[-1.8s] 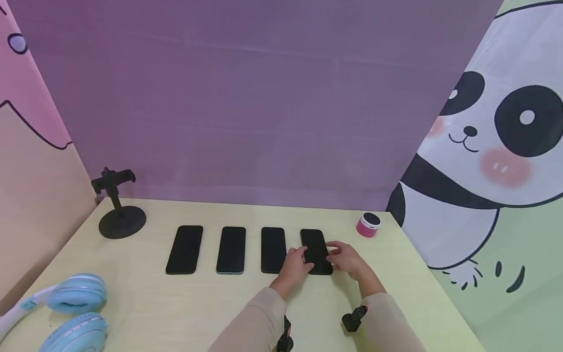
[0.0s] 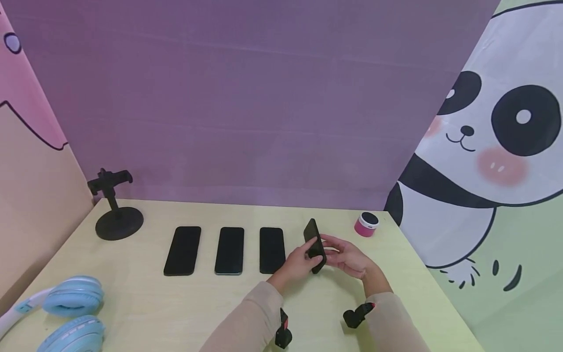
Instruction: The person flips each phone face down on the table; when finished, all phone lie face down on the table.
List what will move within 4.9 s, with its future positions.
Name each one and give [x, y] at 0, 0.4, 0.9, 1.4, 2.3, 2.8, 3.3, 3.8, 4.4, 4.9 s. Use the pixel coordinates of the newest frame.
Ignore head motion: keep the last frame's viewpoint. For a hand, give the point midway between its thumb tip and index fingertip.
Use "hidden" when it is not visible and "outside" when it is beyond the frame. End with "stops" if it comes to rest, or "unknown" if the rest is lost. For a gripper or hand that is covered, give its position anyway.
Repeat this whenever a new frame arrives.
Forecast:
left hand: [329, 243] [327, 241] [322, 241] [314, 248] [315, 250] [315, 251] [314, 252] [300, 240] [276, 247] [275, 253]
right hand: [331, 244] [328, 244] [326, 249] [326, 250] [328, 253] [328, 253] [329, 253] [319, 242] [295, 248] [293, 251]

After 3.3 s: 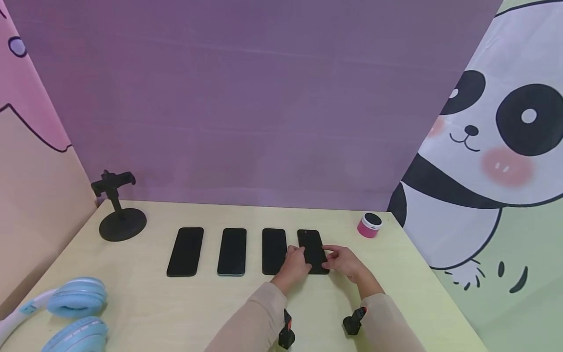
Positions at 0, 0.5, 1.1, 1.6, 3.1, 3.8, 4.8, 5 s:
left hand: [317, 253] [303, 241] [279, 248] [278, 254] [290, 242] [289, 241] [281, 241] [279, 243]
right hand: [331, 254] [322, 243] [298, 249] [296, 252] [295, 241] [292, 242] [288, 249] [290, 250]

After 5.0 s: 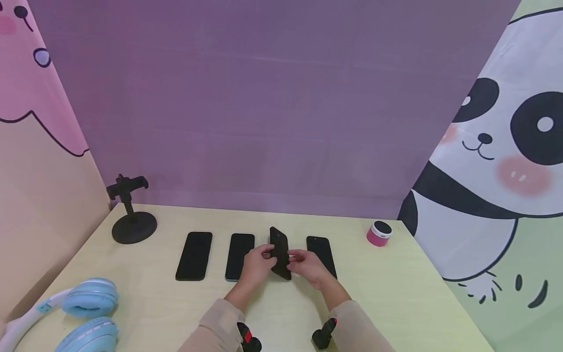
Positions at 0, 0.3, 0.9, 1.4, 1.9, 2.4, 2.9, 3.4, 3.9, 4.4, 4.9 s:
left hand: [286, 249] [286, 251] [287, 255] [287, 256] [284, 254] [251, 249] [243, 257] [244, 260] [248, 260] [258, 254] [260, 250]
right hand: [298, 256] [299, 257] [299, 257] [299, 257] [298, 254] [272, 252] [261, 259] [260, 259] [262, 256] [264, 249] [264, 248]

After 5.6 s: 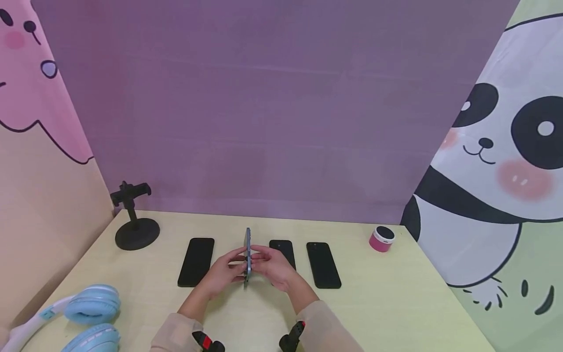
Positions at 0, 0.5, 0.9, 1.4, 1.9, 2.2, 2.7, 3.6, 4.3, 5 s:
left hand: [259, 253] [260, 254] [259, 251] [252, 252] [245, 259] [246, 262] [245, 265] [230, 257] [202, 261] [201, 264]
right hand: [263, 254] [262, 254] [262, 254] [258, 266] [259, 263] [260, 264] [259, 264] [256, 254] [220, 263] [220, 264]

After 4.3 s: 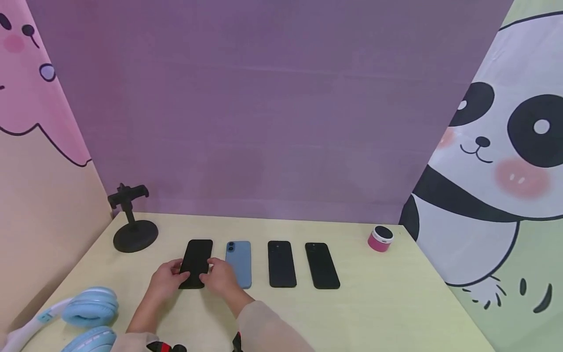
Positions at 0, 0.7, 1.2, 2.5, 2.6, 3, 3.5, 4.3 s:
left hand: [200, 263] [199, 266] [200, 265] [214, 255] [213, 254] [210, 254] [209, 251] [195, 259]
right hand: [218, 264] [219, 265] [215, 259] [217, 254] [217, 254] [213, 254] [211, 258] [211, 268]

